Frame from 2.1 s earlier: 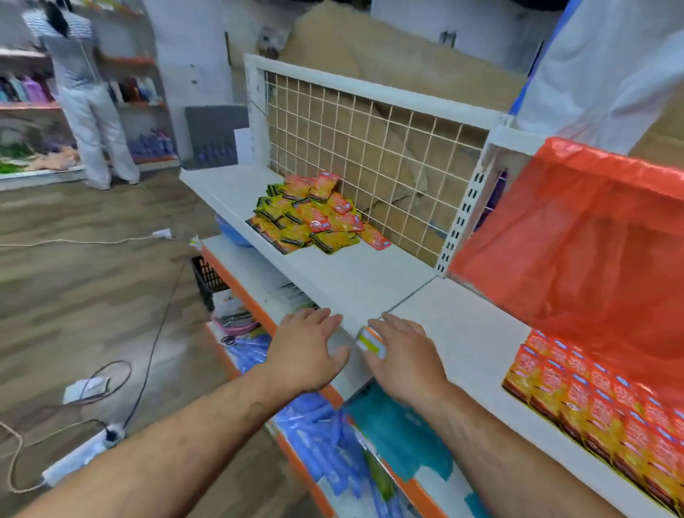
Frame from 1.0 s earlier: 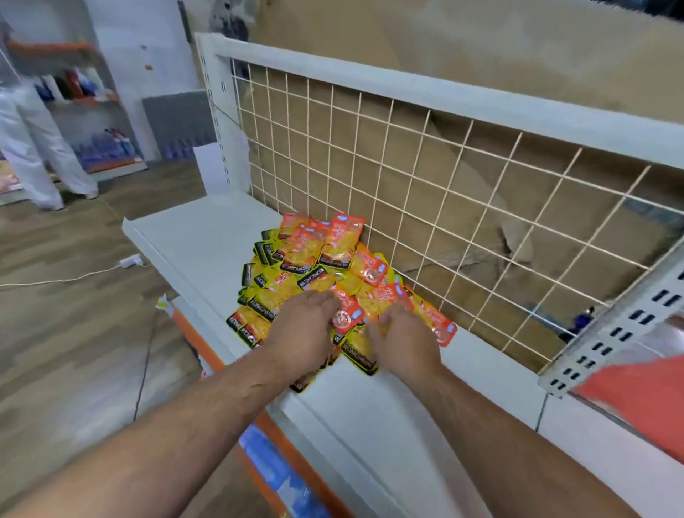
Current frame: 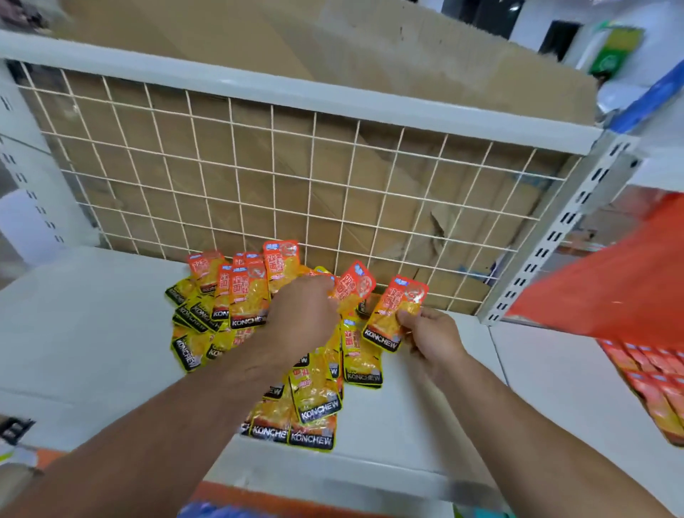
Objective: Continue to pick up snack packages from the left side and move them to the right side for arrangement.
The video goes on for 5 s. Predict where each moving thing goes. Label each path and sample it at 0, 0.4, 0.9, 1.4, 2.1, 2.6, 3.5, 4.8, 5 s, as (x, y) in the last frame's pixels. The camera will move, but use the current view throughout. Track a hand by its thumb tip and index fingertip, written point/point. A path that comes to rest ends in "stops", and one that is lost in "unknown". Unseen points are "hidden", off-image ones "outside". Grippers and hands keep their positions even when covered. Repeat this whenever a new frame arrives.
red and yellow snack packet: (351, 290) (439, 351) (669, 513) outside outside outside outside stops
red and yellow snack packet: (393, 312) (481, 366) outside outside outside outside outside outside outside
left hand: (333, 294)/(330, 291) (420, 357)/(412, 353) outside/(642, 513) outside outside outside outside outside outside
right hand: (397, 315)/(399, 321) (487, 373)/(494, 385) outside outside outside outside outside outside outside

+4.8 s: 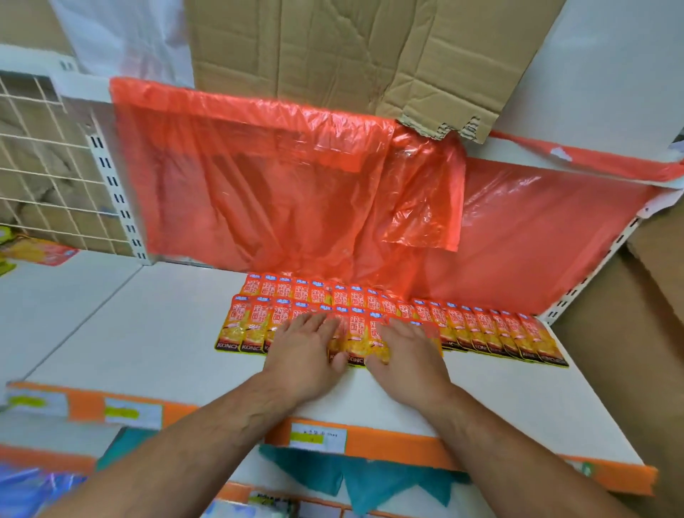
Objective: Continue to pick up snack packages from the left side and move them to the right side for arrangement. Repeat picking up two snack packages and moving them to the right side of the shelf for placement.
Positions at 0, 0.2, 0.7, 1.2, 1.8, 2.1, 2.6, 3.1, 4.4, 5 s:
red and yellow snack packet: hidden hidden outside outside outside outside outside outside (42, 424) (320, 378)
red and yellow snack packet: outside outside outside outside outside outside outside outside (45, 455) (338, 408)
left hand: (346, 351)/(337, 311) (310, 367)/(296, 327) (116, 450)/(87, 403) outside outside outside outside outside (8, 425)/(8, 413) (306, 370)/(299, 358)
right hand: (367, 353)/(375, 320) (328, 373)/(334, 330) (148, 442)/(154, 385) outside outside outside outside outside (48, 473)/(35, 505) (342, 426)/(353, 450)

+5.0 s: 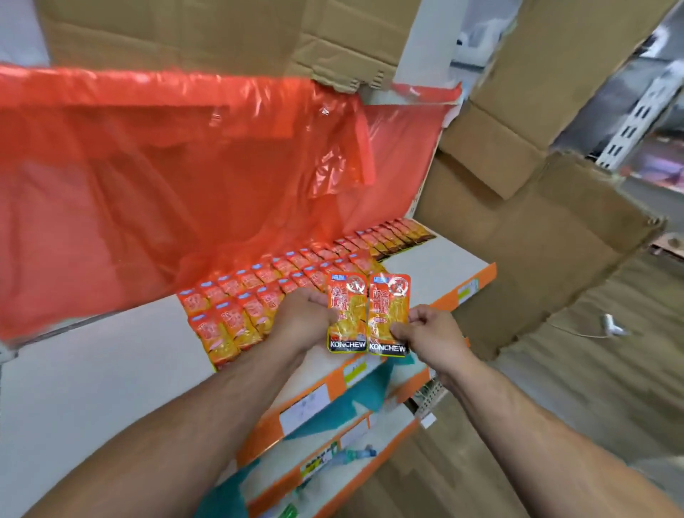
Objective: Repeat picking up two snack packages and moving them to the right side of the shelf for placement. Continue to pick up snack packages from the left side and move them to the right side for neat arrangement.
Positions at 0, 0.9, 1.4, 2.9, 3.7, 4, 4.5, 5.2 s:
red and yellow snack packet: (347, 312) (389, 256) (389, 259) (388, 261) (388, 261) (388, 261) hidden hidden
red and yellow snack packet: (388, 313) (405, 253) (397, 262) (386, 252) (393, 255) stops
left hand: (337, 311)/(329, 306) (381, 261)/(376, 254) (380, 262)/(381, 267) (374, 262)/(359, 246) (337, 385)/(288, 377) (253, 515)/(188, 516) outside outside
right hand: (390, 325)/(417, 326) (414, 256)/(419, 258) (412, 260)/(419, 264) (391, 256)/(392, 249) (348, 360)/(323, 330) (267, 472)/(231, 431) outside outside

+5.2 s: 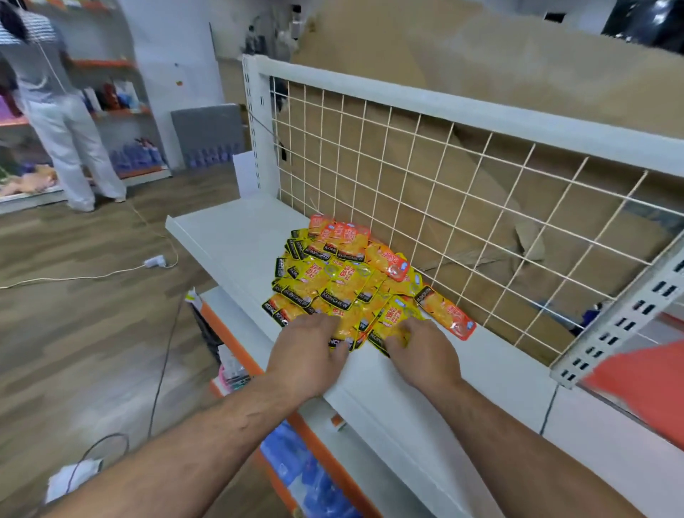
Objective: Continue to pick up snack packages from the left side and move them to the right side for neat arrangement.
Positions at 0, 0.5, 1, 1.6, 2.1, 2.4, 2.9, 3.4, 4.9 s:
red and yellow snack packet: (386, 260) (388, 260) (405, 271) (420, 307) (486, 402) outside outside outside hidden
red and yellow snack packet: (445, 313) (432, 304) (441, 306) (466, 338) (526, 439) outside outside hidden hidden
left hand: (345, 344)/(336, 326) (365, 273)/(372, 273) (382, 256)/(395, 243) (419, 290)/(417, 279) (482, 407)/(493, 385) outside outside outside unknown
right hand: (391, 337)/(398, 337) (426, 309)/(437, 308) (443, 309)/(441, 308) (466, 336)/(469, 331) (523, 447)/(537, 467) outside unknown

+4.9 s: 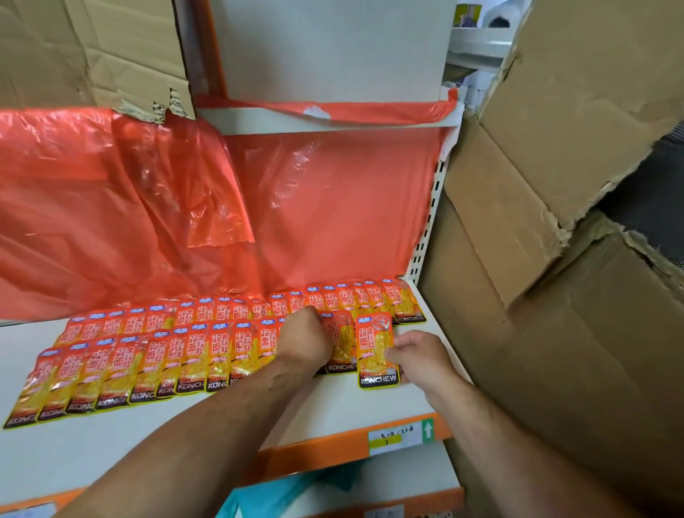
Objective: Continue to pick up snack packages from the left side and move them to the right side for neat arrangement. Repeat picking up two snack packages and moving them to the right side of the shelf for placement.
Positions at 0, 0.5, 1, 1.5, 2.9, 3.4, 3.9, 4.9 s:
red and yellow snack packet: (376, 350) (362, 337) (355, 339) (354, 335) hidden hidden hidden hidden
left hand: (317, 330)/(320, 331) (311, 318)/(300, 318) (301, 332)/(298, 326) (340, 363)/(335, 343) outside outside outside outside
right hand: (383, 351)/(389, 344) (369, 337)/(375, 333) (380, 338)/(381, 340) (375, 330)/(371, 329) outside outside outside outside

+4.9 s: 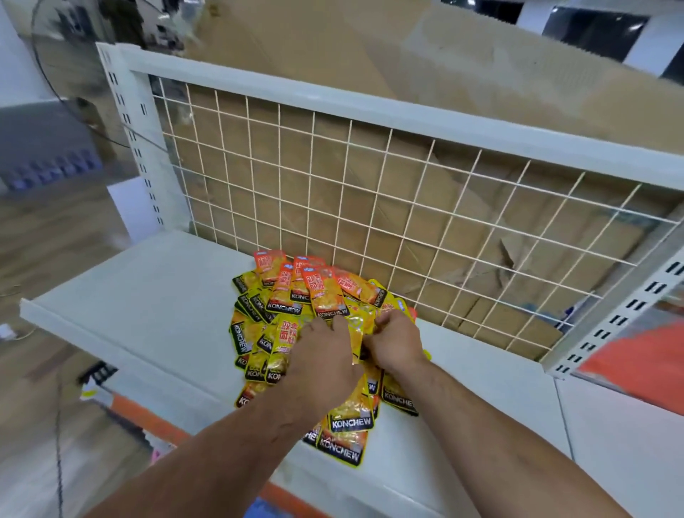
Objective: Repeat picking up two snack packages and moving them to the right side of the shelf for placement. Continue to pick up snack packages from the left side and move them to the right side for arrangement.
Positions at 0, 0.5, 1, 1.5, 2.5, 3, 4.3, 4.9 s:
yellow snack packet: (358, 326) (363, 339) (467, 392) (488, 381) (482, 370) stops
yellow snack packet: (393, 309) (410, 359) (531, 412) (584, 426) (507, 381) (517, 365) (518, 389) (518, 389)
yellow snack packet: (352, 408) (352, 408) (352, 408) (352, 408) (352, 408) (352, 408) (356, 393) (396, 402)
yellow snack packet: (398, 391) (398, 391) (398, 391) (398, 391) (398, 391) (398, 391) (404, 374) (427, 390)
left hand: (366, 363)/(339, 323) (346, 350)/(339, 335) (439, 371)/(436, 373) (463, 367)/(457, 364) (461, 354)/(453, 343) (457, 370)/(446, 363) (355, 391)/(329, 370) (384, 394)/(375, 397)
right hand: (367, 339)/(375, 329) (425, 366)/(429, 369) (531, 409)/(548, 419) (578, 421)/(600, 432) (518, 381)/(525, 387) (505, 376)/(511, 382) (401, 383)/(433, 371) (426, 397)/(456, 400)

